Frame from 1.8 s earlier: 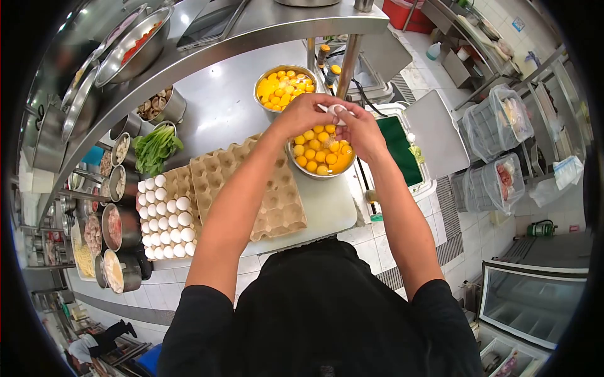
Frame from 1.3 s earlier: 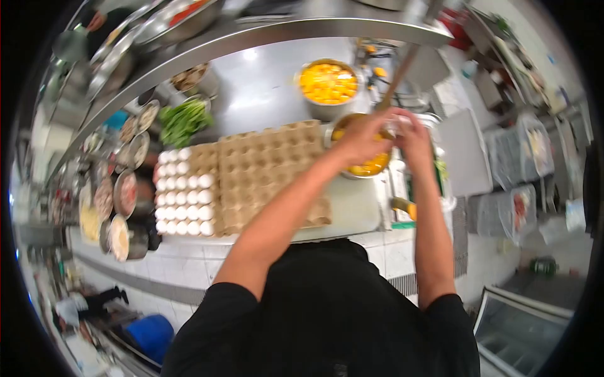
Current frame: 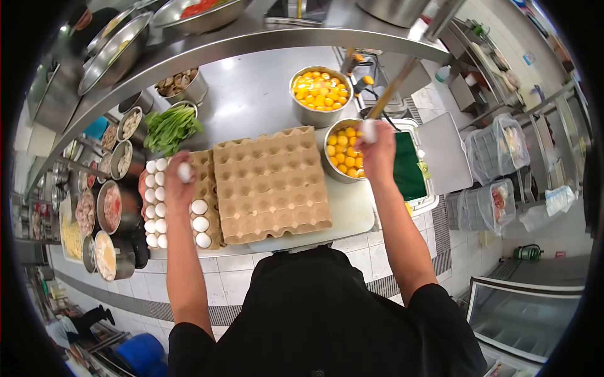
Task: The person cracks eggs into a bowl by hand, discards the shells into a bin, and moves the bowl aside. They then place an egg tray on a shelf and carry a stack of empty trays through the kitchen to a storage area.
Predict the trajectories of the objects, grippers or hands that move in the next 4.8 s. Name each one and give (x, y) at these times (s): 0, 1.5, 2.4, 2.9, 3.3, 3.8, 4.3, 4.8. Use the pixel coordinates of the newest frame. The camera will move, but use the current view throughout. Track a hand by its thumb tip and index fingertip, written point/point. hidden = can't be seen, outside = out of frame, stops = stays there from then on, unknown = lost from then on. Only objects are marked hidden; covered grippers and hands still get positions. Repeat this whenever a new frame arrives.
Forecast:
white egg: (369, 131) (411, 127) hidden hidden hidden hidden hidden hidden
white egg: (185, 172) (394, 125) (381, 132) (404, 133) hidden hidden hidden hidden
white egg: (199, 206) (199, 206) (199, 206) (199, 206) (199, 206) (194, 203) (411, 114) (373, 134)
white egg: (188, 208) (188, 208) (188, 208) (188, 208) (184, 208) (167, 200) (299, 138) (360, 130)
left hand: (181, 154)/(185, 149) (399, 125)/(397, 113) (372, 134)/(376, 121) (386, 145)/(394, 125) (183, 206)/(183, 191) (162, 201)/(161, 188) (305, 119)/(309, 113) (372, 139)/(378, 125)
right hand: (375, 124)/(374, 121) (409, 133)/(413, 115) (381, 122)/(371, 120) (391, 128)/(394, 120) (278, 172)/(277, 157) (200, 205)/(193, 190) (410, 108)/(409, 105) (378, 128)/(369, 122)

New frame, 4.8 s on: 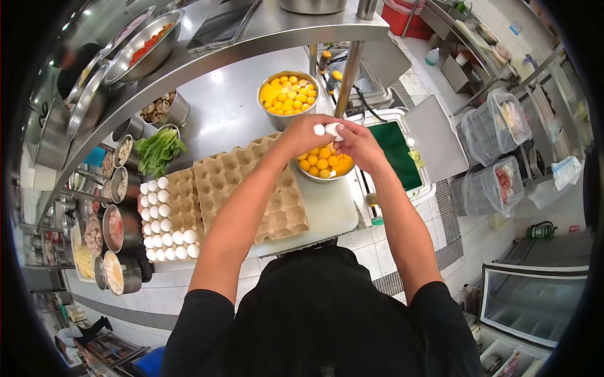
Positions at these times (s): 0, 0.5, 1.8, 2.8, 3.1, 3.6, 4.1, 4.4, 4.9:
white egg: (335, 130) (394, 116) hidden hidden hidden hidden hidden hidden hidden
white egg: (319, 129) (377, 115) (330, 125) hidden hidden hidden hidden hidden hidden
white egg: (190, 237) (190, 237) (190, 237) (182, 235) (319, 135) (353, 110) (325, 133) (367, 115) hidden
white egg: (177, 238) (177, 238) (177, 238) (167, 233) (181, 203) (324, 111) (311, 136) (348, 120) (383, 102)
left hand: (332, 136)/(338, 120) (364, 103)/(361, 93) (321, 133)/(330, 115) (164, 237)/(159, 225) (172, 188)/(175, 185) (335, 115)/(336, 96) (321, 141)/(325, 125) (357, 124)/(361, 98) (342, 102)/(343, 101)
right hand: (339, 123)/(331, 119) (380, 115)/(393, 101) (329, 124)/(330, 114) (185, 232)/(180, 224) (325, 130)/(324, 124) (359, 100)/(354, 96) (327, 130)/(321, 128) (367, 115)/(370, 105) (380, 94)/(381, 92)

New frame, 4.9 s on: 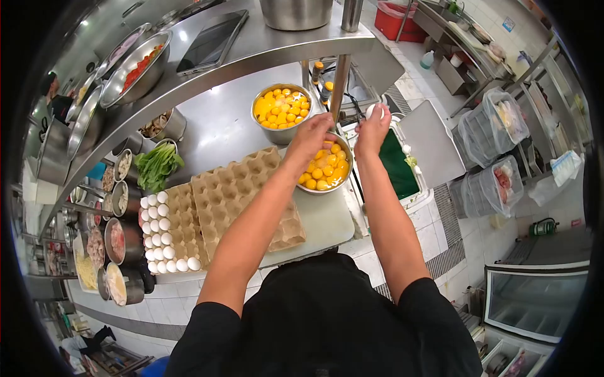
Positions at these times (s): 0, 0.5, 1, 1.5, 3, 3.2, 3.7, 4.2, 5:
white egg: (375, 112) (327, 137) (346, 128) hidden hidden hidden hidden hidden hidden
white egg: (193, 264) (193, 264) (193, 264) (193, 264) (326, 138) (321, 142) (400, 157) hidden hidden
white egg: (182, 265) (182, 265) (182, 265) (182, 265) (309, 136) (301, 147) (364, 120) (333, 128) hidden
left hand: (332, 115)/(334, 113) (325, 141)/(328, 124) (326, 154)/(331, 121) (179, 272)/(174, 258) (321, 143)/(322, 129) (314, 147)/(320, 130) (341, 108)/(345, 110) (331, 135)/(337, 117) (289, 164)/(294, 153)
right hand: (370, 104)/(372, 102) (332, 124)/(324, 127) (345, 130)/(348, 120) (214, 239)/(214, 226) (331, 128)/(323, 128) (321, 143)/(322, 134) (361, 119)/(368, 106) (338, 117)/(329, 120) (348, 153)/(345, 150)

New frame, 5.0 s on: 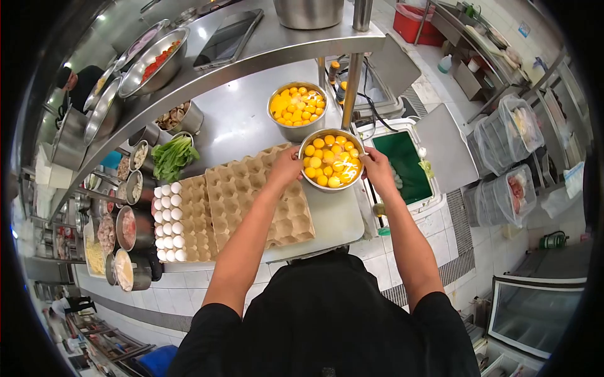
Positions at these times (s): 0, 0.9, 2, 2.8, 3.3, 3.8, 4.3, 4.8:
steel bowl of cracked eggs: (332, 160) (231, 120) (232, 131) (232, 131) (232, 131) hidden hidden hidden
cardboard tray of white eggs: (183, 220) (183, 220) (188, 222) (179, 240) (167, 247) (117, 293) (91, 316) (77, 321)
left hand: (302, 160)/(308, 150) (205, 106)/(204, 100) (152, 242)/(161, 242) (149, 241)/(165, 241) (139, 261)/(150, 256) (104, 327)/(107, 307) (92, 335)/(93, 325) (86, 333)/(88, 329)
right hand: (361, 152)/(359, 149) (255, 106)/(254, 106) (209, 276)/(216, 268) (198, 248)/(213, 245) (198, 264)/(207, 249) (128, 319)/(136, 298) (92, 312)/(95, 303) (77, 303)/(79, 301)

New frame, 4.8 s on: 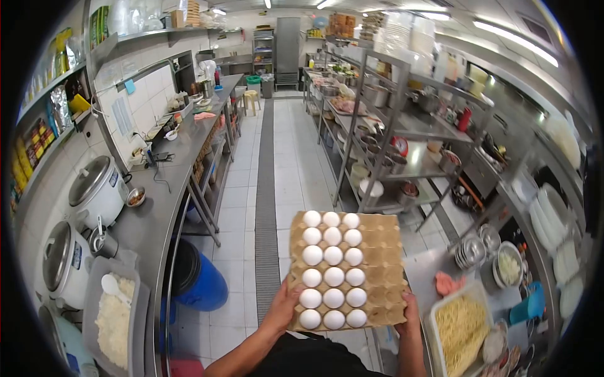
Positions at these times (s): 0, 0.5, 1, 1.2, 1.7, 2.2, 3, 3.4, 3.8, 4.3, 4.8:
cardboard tray of white eggs: (346, 270) (283, 120) (305, 84) (303, 73) (305, 50) (325, 37) (357, 33) (373, 36) (346, 36) hidden hidden
left hand: (301, 281)/(301, 268) (260, 145)/(258, 142) (289, 98)/(287, 98) (286, 86)/(288, 87) (292, 59)/(295, 61) (313, 33)/(318, 33) (354, 29)/(358, 31) (357, 31)/(360, 32) (338, 62)/(341, 63) (319, 127)/(316, 126) (322, 164)/(323, 165)
right hand: (404, 289)/(394, 277) (333, 155)/(328, 155) (334, 111)/(332, 113) (330, 96)/(327, 98) (326, 65)/(324, 68) (337, 35)/(337, 37) (353, 32)/(359, 33) (345, 42)/(348, 42) (319, 92)/(321, 95) (297, 101)/(298, 106) (305, 73)/(307, 74)

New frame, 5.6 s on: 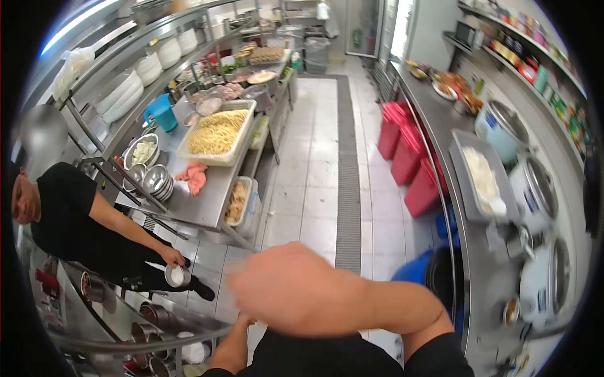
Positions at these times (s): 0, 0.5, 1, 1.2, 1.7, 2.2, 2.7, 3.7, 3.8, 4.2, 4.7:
stack of empty cardboard egg trays: (267, 55) (267, 55) (267, 55) (267, 55) (269, 54) (278, 43) (282, 25) (259, 24) (256, 25) (244, 26) (226, 31)
left hand: (257, 304)/(257, 308) (281, 193)/(281, 198) (307, 73)/(308, 77) (293, 58)/(293, 63) (269, 56)/(269, 62) (283, 45)/(278, 48) (284, 26)/(280, 28) (263, 25)/(258, 28) (260, 25)/(255, 28) (247, 26)/(243, 29) (229, 31)/(226, 34)
right hand: (250, 307)/(244, 288) (380, 224)/(385, 230) (378, 149)/(378, 152) (363, 97)/(363, 99) (352, 81)/(353, 84) (359, 73)/(361, 74) (325, 41)/(325, 42) (282, 25)/(282, 25) (280, 26)/(280, 26) (271, 31)/(270, 31) (239, 36)/(238, 38)

